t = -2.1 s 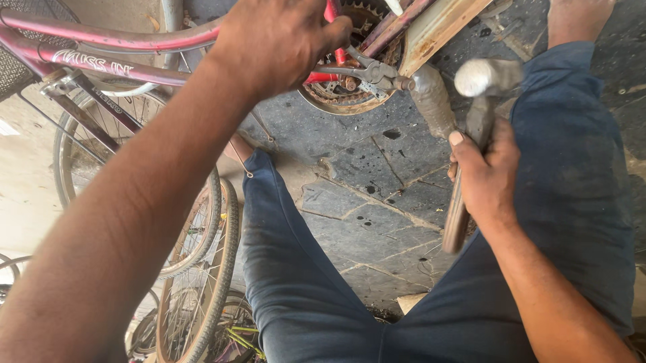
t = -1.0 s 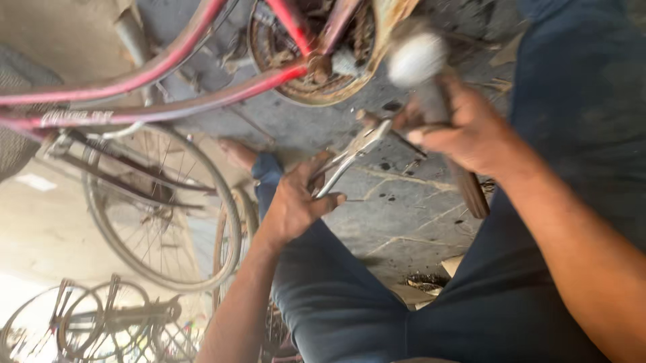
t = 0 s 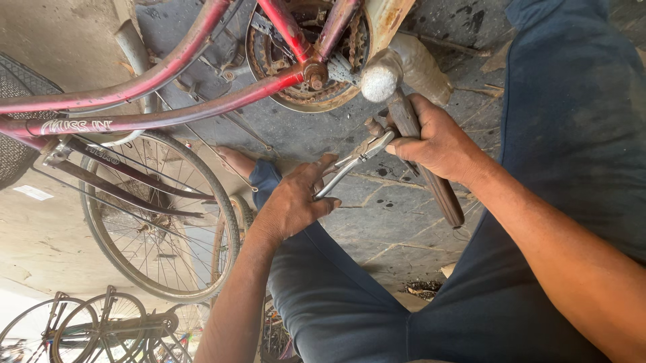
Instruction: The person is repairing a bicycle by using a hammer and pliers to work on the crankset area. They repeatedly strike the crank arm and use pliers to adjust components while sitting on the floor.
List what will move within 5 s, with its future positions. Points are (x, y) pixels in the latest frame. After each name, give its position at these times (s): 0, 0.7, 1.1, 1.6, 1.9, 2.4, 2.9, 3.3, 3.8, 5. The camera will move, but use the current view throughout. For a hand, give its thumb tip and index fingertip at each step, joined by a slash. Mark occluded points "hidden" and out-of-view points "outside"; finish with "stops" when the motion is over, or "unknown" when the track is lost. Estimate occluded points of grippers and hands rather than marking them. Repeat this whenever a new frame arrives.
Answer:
wooden-handled steel hammer: (406, 121) (427, 103) (421, 100) (512, 164) (382, 117) (490, 135) (455, 138) (464, 123) (430, 80) (336, 22)
silver pliers: (355, 159) (309, 124) (297, 107) (299, 91) (285, 69) (269, 87) (272, 96) (270, 97) (293, 92) (290, 87)
rusty metal punch: (386, 139) (347, 103) (338, 89) (344, 86) (330, 59) (288, 43) (278, 57) (273, 55) (307, 52) hidden
left hand: (338, 207)/(329, 154) (266, 138)/(259, 113) (250, 118)/(260, 87) (254, 90)/(268, 60) (238, 82)/(247, 48) (263, 140)/(228, 104) (279, 142)/(245, 117) (283, 137)/(247, 116) (289, 135)/(260, 114) (283, 117)/(264, 91)
right hand: (391, 147)/(392, 122) (407, 126)/(414, 102) (405, 127)/(413, 106) (426, 163)/(445, 140) (371, 138)/(392, 121) (463, 134)/(472, 132) (434, 141)/(442, 138) (440, 130)/(450, 124) (413, 122)/(427, 90) (370, 106)/(360, 38)

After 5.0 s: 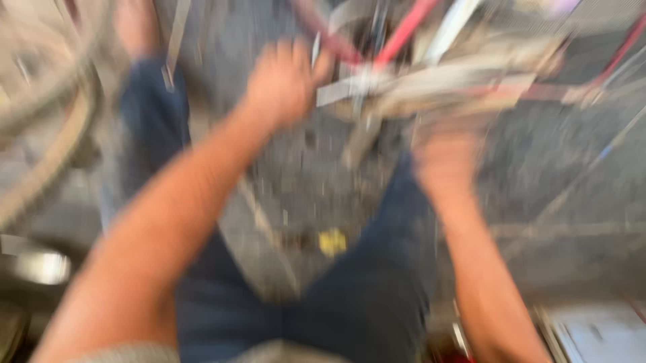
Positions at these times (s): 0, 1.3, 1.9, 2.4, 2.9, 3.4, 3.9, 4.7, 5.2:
wooden-handled steel hammer: (439, 106) (440, 187) (511, 158) (513, 123) (520, 113) (442, 156) (429, 184) (432, 182) (391, 146)
silver pliers: (345, 86) (345, 87) (354, 98) (350, 99) (346, 94) (316, 101) (333, 101) (340, 113) (336, 119)
rusty metal punch: hidden (374, 65) (393, 93) (389, 97) (387, 86) (373, 83) (359, 81) (373, 105) (368, 123)
left hand: (311, 92)/(323, 64) (313, 125)/(306, 86) (309, 104)/(325, 73) (313, 97)/(327, 71) (308, 108)/(321, 83) (284, 118)/(285, 89) (305, 138)/(296, 101) (299, 130)/(306, 98) (294, 109)/(315, 88)
right hand: (406, 152)/(431, 121) (431, 182)/(431, 180) (484, 167)/(497, 152) (468, 137)/(485, 124) (491, 134)/(505, 120) (425, 153)/(434, 145) (423, 179)/(423, 181) (421, 178)/(424, 173) (389, 165)/(411, 135)

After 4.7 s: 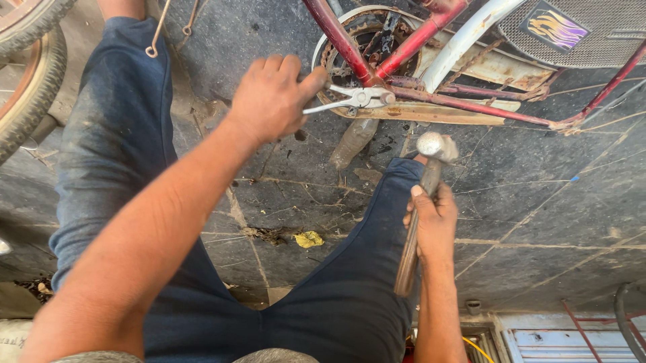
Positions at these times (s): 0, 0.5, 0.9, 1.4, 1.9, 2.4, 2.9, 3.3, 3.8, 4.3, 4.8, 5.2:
wooden-handled steel hammer: (426, 192) (398, 146) (442, 157) (421, 129) (401, 134) (399, 133) (397, 111) (394, 131) (384, 118) (382, 132) (466, 159) (431, 202)
silver pliers: (349, 99) (345, 104) (350, 86) (346, 91) (341, 111) (342, 120) (336, 107) (338, 121) (334, 120) (338, 124) (332, 98) (346, 97)
rusty metal punch: (387, 98) (379, 117) hidden hidden hidden hidden hidden hidden hidden hidden (361, 81) (377, 85)
left hand: (300, 107)/(317, 72) (301, 82)/(331, 63) (306, 82)/(331, 58) (303, 81)/(328, 52) (310, 99)/(330, 75) (306, 118)/(324, 89) (300, 121)/(319, 89) (304, 118)/(315, 91) (306, 125)/(317, 95) (308, 125)/(315, 101) (303, 133)/(300, 100) (311, 127)/(314, 90)
right hand: (417, 185)/(419, 180) (391, 166)/(422, 139) (396, 164)/(424, 137) (412, 155)/(440, 133) (399, 167)/(425, 142) (403, 165)/(428, 137) (409, 153)/(433, 124) (420, 144)/(446, 111) (411, 138)/(422, 120) (400, 157)/(418, 122) (457, 158)/(456, 157) (426, 196)/(422, 197)

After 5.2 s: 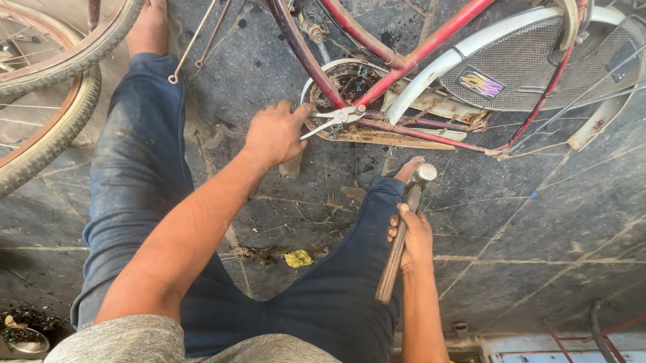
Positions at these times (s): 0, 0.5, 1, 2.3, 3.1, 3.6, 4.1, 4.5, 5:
wooden-handled steel hammer: (409, 212) (411, 194) (435, 186) (527, 174) (330, 219) (348, 211) (350, 207) (366, 198) (382, 125)
silver pliers: (334, 118) (341, 125) (341, 121) (318, 132) (335, 113) (338, 111) (339, 114) (340, 117) (343, 111)
rusty metal punch: (360, 109) (372, 119) (374, 116) (346, 122) (361, 98) (364, 98) (364, 106) (370, 112) (372, 108)
left hand: (303, 143)/(306, 111) (307, 144)/(314, 112) (308, 140)/(317, 107) (294, 145)/(294, 114) (309, 142)/(307, 112) (309, 136)/(310, 104) (307, 138)/(308, 108) (306, 136)/(315, 104) (311, 127)/(321, 98)
right hand: (404, 206)/(401, 207) (402, 193)/(403, 192) (423, 188)/(430, 176) (496, 167)/(504, 158) (320, 215)/(324, 215) (341, 205)/(341, 207) (343, 202)/(343, 202) (352, 191)/(358, 189) (378, 106)/(396, 93)

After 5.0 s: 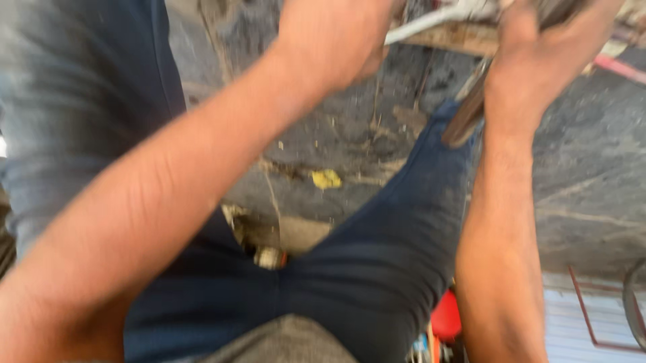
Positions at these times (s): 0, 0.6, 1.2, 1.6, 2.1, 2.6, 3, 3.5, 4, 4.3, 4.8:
wooden-handled steel hammer: (515, 50) (535, 21) (539, 22) (538, 23) (539, 26) (608, 65) (500, 74) (476, 84) (519, 88) outside outside
silver pliers: (439, 16) (445, 13) (445, 16) (446, 15) (449, 11) (441, 24) (416, 43) (410, 44) (418, 36) (416, 19) (406, 39)
rusty metal punch: (502, 11) outside (508, 4) (505, 8) (508, 7) (501, 25) hidden hidden hidden hidden (459, 29)
left hand: (371, 48)/outside (364, 41)/outside (360, 35)/outside (365, 24)/outside (367, 12)/outside (365, 14)/outside (368, 38)/outside (376, 21)/outside (355, 49)/(382, 2) (353, 37)/outside (339, 74)/(355, 34)
right hand: (518, 6)/outside (513, 32)/outside (511, 38)/outside (509, 41)/outside (508, 43)/(551, 3) (550, 64)/(623, 30) (479, 126)/(524, 96) (466, 122)/(511, 95) (504, 115)/(539, 103) (546, 133)/(610, 106) (572, 132)/(591, 126)

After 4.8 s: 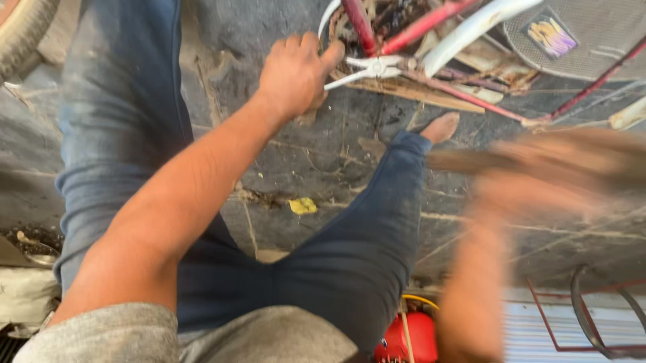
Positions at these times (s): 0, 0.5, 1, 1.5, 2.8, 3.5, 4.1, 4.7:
wooden-handled steel hammer: (555, 161) (592, 128) (445, 168) (466, 145) (373, 188) (390, 181) (410, 190) (380, 143)
silver pliers: (367, 70) (343, 66) (362, 74) (359, 77) (399, 69) (403, 84) (403, 99) (405, 96)
rusty metal punch: (407, 64) (379, 51) (396, 69) (398, 73) (430, 76) (422, 99) (415, 119) (414, 116)
left hand: (315, 96)/(327, 65) (305, 98)/(308, 62) (318, 99)/(327, 59) (317, 99)/(329, 57) (341, 76)/(374, 36) (364, 63)/(391, 48) (395, 66)/(410, 58) (402, 69)/(416, 60)
right hand: (486, 137)/(499, 133) (537, 132)/(549, 121) (431, 168)/(432, 161) (446, 153)/(451, 141) (376, 182)/(362, 178) (388, 177)/(380, 173) (397, 183)/(399, 181) (376, 155)/(373, 154)

